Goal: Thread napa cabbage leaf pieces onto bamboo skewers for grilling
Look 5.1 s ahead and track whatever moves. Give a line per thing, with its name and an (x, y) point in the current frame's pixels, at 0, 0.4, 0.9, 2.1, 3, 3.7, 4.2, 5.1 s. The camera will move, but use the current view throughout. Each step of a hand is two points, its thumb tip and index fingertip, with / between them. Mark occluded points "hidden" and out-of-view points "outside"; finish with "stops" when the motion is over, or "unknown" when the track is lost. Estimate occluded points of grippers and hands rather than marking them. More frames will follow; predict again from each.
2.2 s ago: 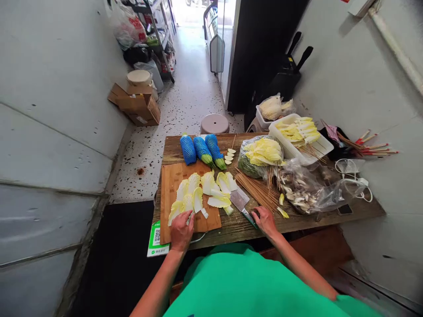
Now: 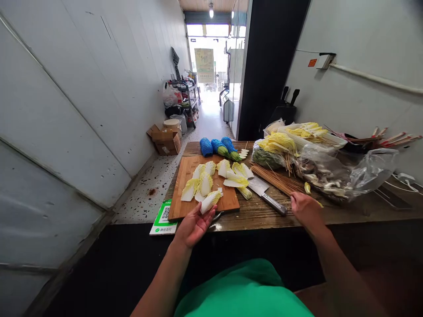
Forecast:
bamboo skewer: (286, 191) (230, 213) (225, 202) (220, 204) (222, 205) (221, 205) (219, 203) (222, 200)
napa cabbage leaf piece: (211, 201) (214, 193) (223, 187) (218, 191) (222, 191) (221, 192) (220, 191) (224, 189)
left hand: (203, 205)/(210, 202) (209, 201)/(209, 196) (219, 196)/(220, 193) (211, 195)/(214, 193) (214, 196)/(217, 193) (212, 196)/(215, 194) (212, 196)/(215, 193) (216, 196)/(220, 193)
right hand: (291, 198)/(289, 200) (248, 230)/(239, 220) (232, 217)/(223, 203) (233, 221)/(222, 206) (229, 219)/(221, 206) (230, 221)/(222, 207) (228, 219)/(220, 205) (223, 202)/(222, 204)

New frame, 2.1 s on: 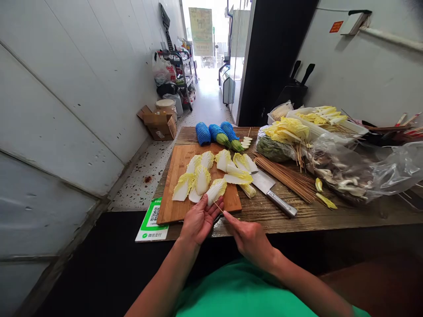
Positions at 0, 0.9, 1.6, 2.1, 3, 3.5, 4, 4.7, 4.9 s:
bamboo skewer: (219, 208) (221, 209) (219, 210) (217, 207) (221, 202) (229, 201) (229, 199) (218, 216) (218, 217)
napa cabbage leaf piece: (215, 191) (221, 191) (219, 193) (218, 191) (223, 189) (234, 194) (235, 196) (230, 217) (231, 220)
napa cabbage leaf piece: (202, 179) (202, 179) (202, 179) (202, 179) (202, 179) (202, 179) (202, 179) (209, 193) (209, 193)
left hand: (208, 196)/(211, 194) (210, 197)/(215, 194) (209, 197)/(213, 194) (209, 197)/(212, 194) (214, 198)/(219, 194) (222, 199)/(226, 196) (205, 192)/(202, 190) (198, 200)/(199, 195) (197, 199)/(200, 196)
right hand: (234, 229)/(221, 211) (229, 226)/(220, 210) (231, 230)/(220, 212) (228, 226)/(218, 209) (222, 206)/(221, 207) (235, 209)/(231, 211) (235, 211)/(233, 214) (234, 235)/(231, 239) (237, 239)/(234, 242)

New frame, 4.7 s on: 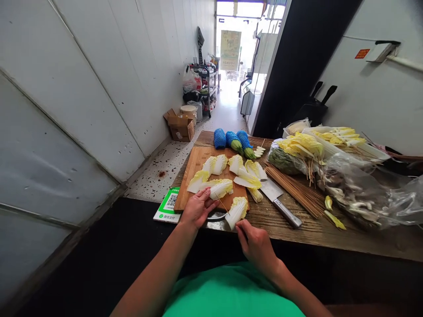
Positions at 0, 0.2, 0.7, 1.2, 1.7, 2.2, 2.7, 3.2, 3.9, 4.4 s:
napa cabbage leaf piece: (237, 211) (238, 214) (239, 214) (239, 212) (239, 211) (236, 210) (235, 207) (234, 204) (231, 199) (232, 191)
napa cabbage leaf piece: (220, 188) (221, 189) (221, 189) (222, 189) (223, 190) (222, 189) (222, 188) (221, 187) (227, 187) (229, 181)
left hand: (211, 192)/(212, 188) (210, 192)/(213, 189) (210, 192)/(213, 189) (212, 192)/(214, 190) (213, 193)/(215, 191) (211, 193)/(214, 191) (212, 193)/(214, 191) (212, 192)/(214, 190) (217, 193)/(219, 191) (227, 196)/(222, 189)
right hand: (239, 227)/(236, 231) (241, 231)/(238, 235) (241, 230)/(238, 235) (241, 229)/(239, 234) (242, 226)/(241, 233) (239, 225)/(236, 231) (238, 222)/(234, 228) (236, 219)/(233, 224) (231, 212)/(230, 218) (226, 218)/(224, 212)

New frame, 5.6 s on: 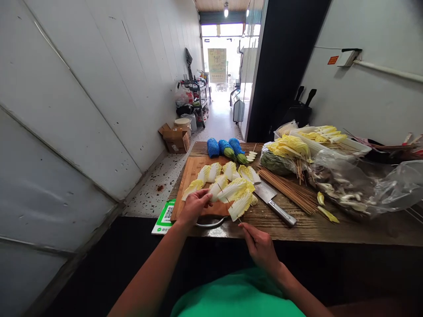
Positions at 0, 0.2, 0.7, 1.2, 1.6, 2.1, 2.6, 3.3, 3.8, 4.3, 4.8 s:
bamboo skewer: (238, 217) (240, 223) (237, 234) (237, 233) (239, 234) (237, 233) (236, 230) (235, 229) (231, 220) (233, 213) (234, 197)
napa cabbage leaf piece: (241, 206) (239, 211) (236, 219) (236, 220) (238, 220) (236, 218) (235, 217) (234, 216) (231, 209) (227, 203) (227, 207)
napa cabbage leaf piece: (235, 191) (231, 198) (227, 207) (227, 206) (228, 207) (227, 206) (227, 203) (227, 203) (227, 200) (220, 191) (217, 203)
napa cabbage leaf piece: (218, 186) (219, 194) (217, 193) (217, 194) (219, 195) (219, 196) (219, 194) (221, 194) (224, 193) (213, 185) (207, 201)
left hand: (213, 194)/(214, 191) (214, 197)/(215, 194) (208, 195)/(212, 194) (208, 197)/(211, 195) (209, 198)/(213, 196) (211, 198)/(214, 196) (209, 198)/(213, 195) (211, 198)/(215, 196) (213, 197)/(216, 194) (207, 189)/(205, 179) (214, 194)/(218, 189)
right hand: (245, 232)/(237, 226) (247, 235)/(239, 230) (245, 247)/(235, 240) (245, 247)/(236, 237) (248, 246)/(238, 239) (246, 244)/(237, 237) (244, 242)/(235, 235) (242, 239)/(234, 232) (237, 231)/(230, 224) (242, 218)/(235, 222) (244, 208)/(240, 209)

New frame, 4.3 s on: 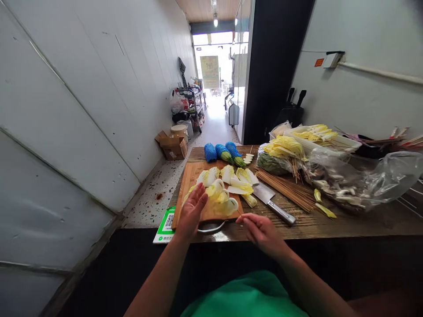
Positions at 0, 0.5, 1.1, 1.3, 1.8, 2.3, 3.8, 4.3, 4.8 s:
bamboo skewer: (233, 216) (234, 199) (236, 204) (230, 199) (229, 188) (223, 226) (222, 224) (223, 223) (222, 213)
napa cabbage leaf piece: (226, 206) (226, 210) (230, 217) (232, 218) (235, 184) (227, 211) (227, 212) (229, 211) (227, 201)
napa cabbage leaf piece: (219, 195) (217, 206) (219, 216) (222, 215) (227, 180) (224, 202) (226, 204) (225, 202) (222, 194)
napa cabbage leaf piece: (211, 189) (207, 206) (208, 218) (213, 217) (220, 185) (217, 197) (218, 198) (218, 195) (218, 187)
left hand: (206, 193)/(204, 184) (213, 198)/(217, 193) (220, 204)/(220, 193) (225, 203)/(224, 202) (218, 191)/(221, 193) (213, 201)/(214, 198) (219, 203)/(221, 202) (223, 204)/(224, 201) (223, 205)/(225, 202)
right hand: (242, 220)/(235, 224) (243, 209)/(239, 211) (239, 212)/(233, 210) (232, 208)/(228, 205) (233, 194)/(229, 186) (223, 223)/(221, 231) (224, 227)/(222, 238) (224, 225)/(222, 236) (225, 218)/(222, 225)

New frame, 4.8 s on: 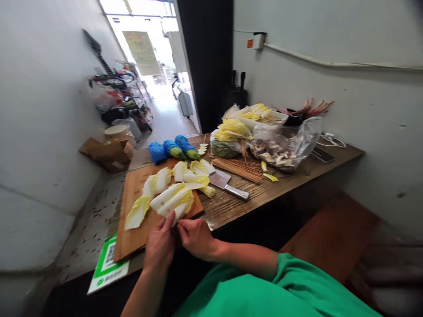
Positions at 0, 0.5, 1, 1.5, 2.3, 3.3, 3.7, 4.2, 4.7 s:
bamboo skewer: (176, 223) (177, 220) (242, 187) (241, 185) (204, 203) hidden hidden hidden (211, 217)
napa cabbage leaf piece: (181, 207) (171, 199) (241, 172) (239, 172) (198, 189) (189, 192) stops
napa cabbage leaf piece: (174, 201) (162, 192) (237, 163) (236, 163) (192, 183) (187, 186) stops
napa cabbage leaf piece: (167, 195) (154, 184) (229, 156) (230, 157) (186, 181) (182, 182) stops
narrow napa cabbage leaf piece: (196, 179) (196, 179) (196, 179) (199, 180) (157, 205) (180, 203) (181, 206) (161, 209) (175, 205)
left hand: (176, 213)/(178, 209) (161, 209)/(166, 201) (213, 196)/(221, 189) (198, 185)/(195, 173) (153, 214)/(147, 210) (170, 215)/(173, 210) (170, 215)/(175, 213) (150, 217)/(156, 219) (165, 215)/(169, 217)
right hand: (180, 227)/(179, 235) (182, 230)/(176, 232) (247, 201)/(239, 196) (246, 197)/(240, 193) (212, 208)/(210, 207) (175, 214)/(172, 211) (182, 212)/(175, 207) (185, 200)/(185, 193) (171, 221)/(170, 205)

